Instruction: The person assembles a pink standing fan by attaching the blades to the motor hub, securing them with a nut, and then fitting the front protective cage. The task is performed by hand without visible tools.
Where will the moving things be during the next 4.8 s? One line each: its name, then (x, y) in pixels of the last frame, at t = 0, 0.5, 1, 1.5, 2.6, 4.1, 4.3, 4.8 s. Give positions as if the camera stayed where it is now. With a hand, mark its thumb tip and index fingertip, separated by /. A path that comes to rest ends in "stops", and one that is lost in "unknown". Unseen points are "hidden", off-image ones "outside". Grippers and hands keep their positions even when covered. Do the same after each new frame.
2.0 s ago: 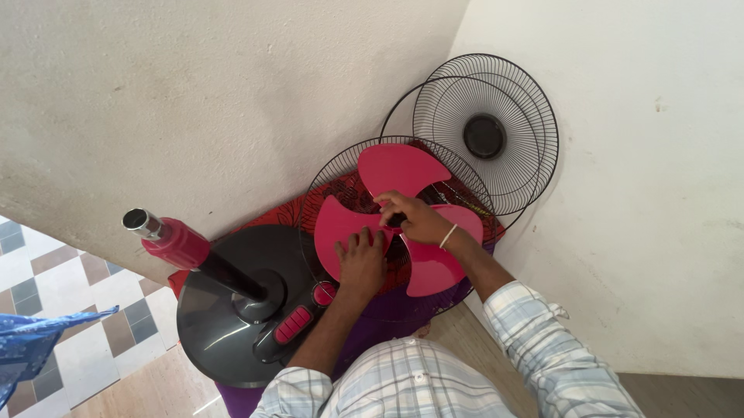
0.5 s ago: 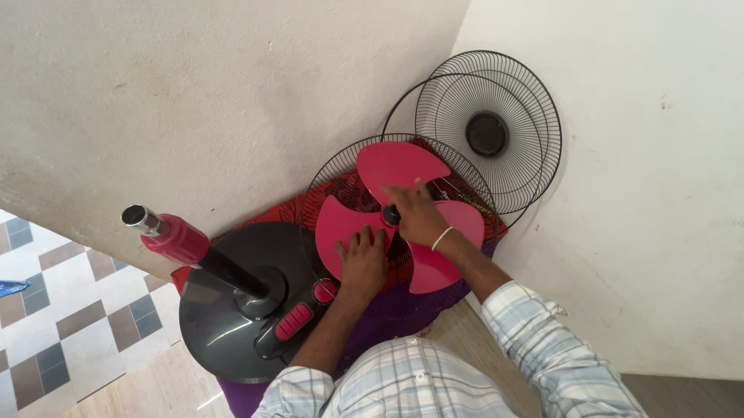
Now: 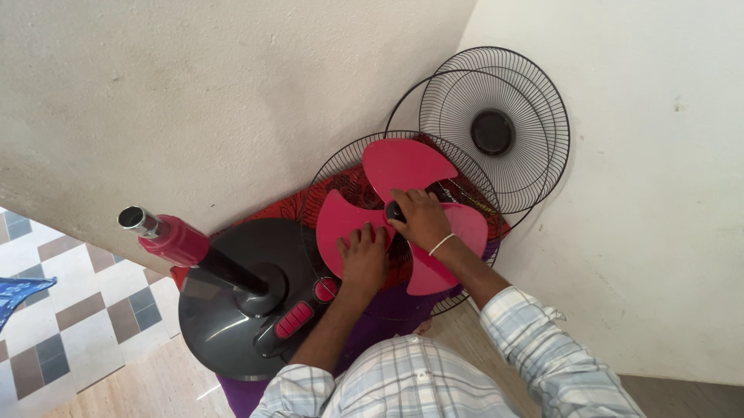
front wire fan cage with floral badge: (492, 132) (492, 132) (492, 132) (492, 132) (492, 132) (484, 145) (505, 126) (606, 64)
left hand: (380, 258)/(378, 228) (381, 259)/(379, 228) (380, 258)/(379, 230) (381, 259)/(378, 229) (386, 255)/(383, 231) (387, 239)/(383, 221) stops
right hand: (392, 221)/(393, 191) (396, 219)/(390, 206) (403, 218)/(397, 213) (405, 219)/(390, 211) (392, 220)/(383, 203) (547, 160)/(541, 161) (565, 158)/(561, 159) (672, 160)/(653, 191)

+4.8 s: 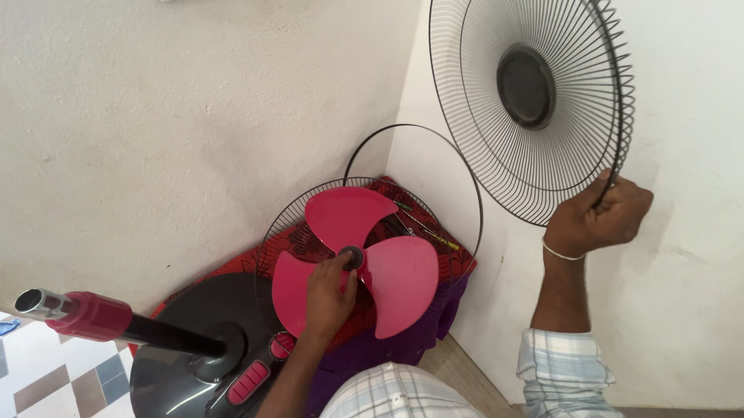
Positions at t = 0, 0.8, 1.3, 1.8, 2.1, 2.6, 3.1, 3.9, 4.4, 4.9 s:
front wire fan cage with floral badge: (527, 87) (365, 215) (351, 208) (355, 220) (363, 227) (356, 227) (369, 234) (383, 220) (372, 231) (372, 234)
left hand: (353, 274)/(348, 256) (294, 214)/(329, 183) (290, 223)/(336, 188) (292, 225)/(331, 198) (297, 220)/(339, 207) (300, 226)/(330, 213) (316, 229)/(350, 221) (224, 274)/(260, 271) (296, 282)/(259, 278) (303, 274)/(281, 273)
right hand: (610, 168)/(599, 200) (450, 329)/(465, 345) (384, 341)/(393, 359) (425, 289)/(442, 241) (476, 200)/(482, 178) (478, 232)/(484, 222) (491, 211)/(473, 225) (530, 226)/(504, 240) (464, 238)/(468, 231) (451, 240)/(466, 233)

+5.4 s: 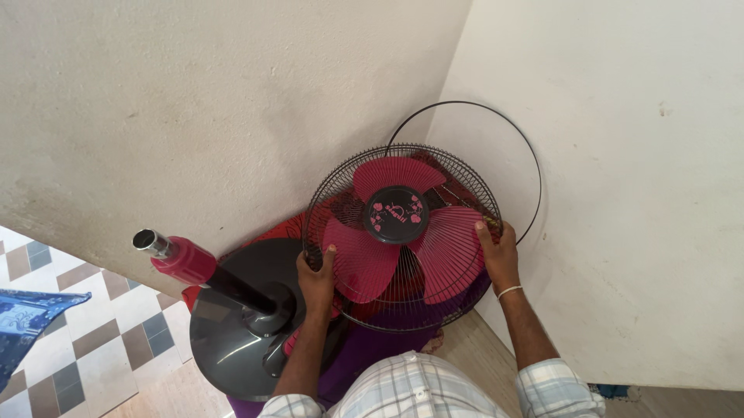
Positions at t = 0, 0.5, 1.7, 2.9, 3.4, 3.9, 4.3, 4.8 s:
left hand: (333, 247)/(314, 248) (339, 249)/(303, 247) (317, 247)/(306, 239) (319, 252)/(309, 252) (323, 251)/(302, 242) stops
right hand: (478, 222)/(488, 221) (465, 229)/(499, 214) (489, 210)/(494, 204) (493, 216)/(498, 209) (496, 217)/(500, 208) (528, 223)/(536, 222) (527, 223)/(549, 225) (525, 205)/(525, 200)

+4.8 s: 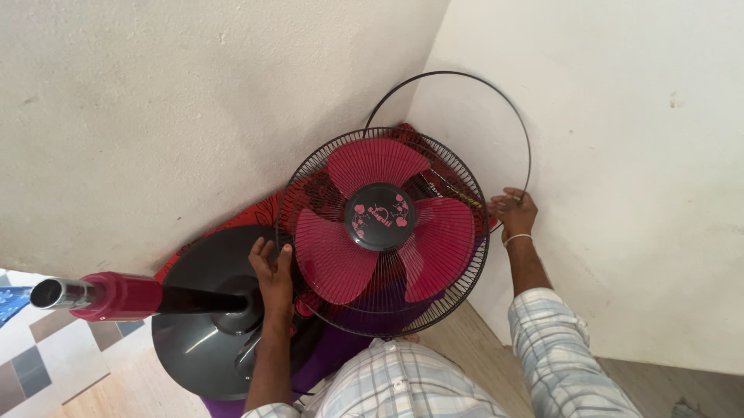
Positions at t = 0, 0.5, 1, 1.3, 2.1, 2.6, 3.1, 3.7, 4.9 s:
black cage locking ring: (446, 156) (495, 101) (613, 63) (680, 84) (406, 170) (365, 233) (414, 302) (293, 290) (424, 203)
left hand: (287, 247)/(260, 238) (295, 242)/(257, 231) (302, 241)/(266, 223) (304, 241)/(278, 223) (347, 292)/(355, 288) outside/(455, 417) outside outside/(538, 405) (348, 382)/(325, 370)
right hand: (506, 193)/(506, 188) (572, 148)/(566, 143) (694, 184)/(693, 179) (724, 216)/(732, 209) (511, 236)/(509, 229) (485, 276)/(479, 261) (461, 326)/(444, 304) outside/(418, 388) (577, 293)/(547, 315)

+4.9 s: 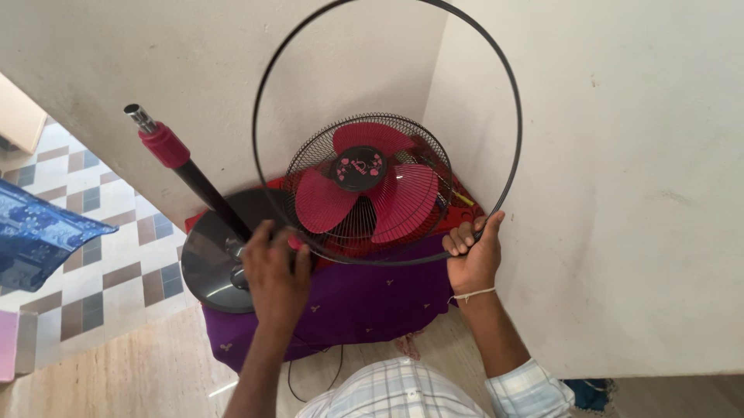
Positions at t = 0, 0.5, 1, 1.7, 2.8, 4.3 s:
black cage locking ring: (387, 129) (373, 146) (351, 169) (359, 174) (372, 182) (366, 184)
left hand: (306, 248)/(290, 234) (308, 232)/(285, 221) (292, 221)/(282, 208) (293, 225)/(287, 217) (299, 238)/(294, 229) (294, 239)/(292, 228)
right hand: (503, 211)/(478, 229) (471, 205)/(453, 220) (422, 198)/(426, 190) (434, 188)/(448, 167) (450, 189)/(458, 168) (445, 186)/(449, 175)

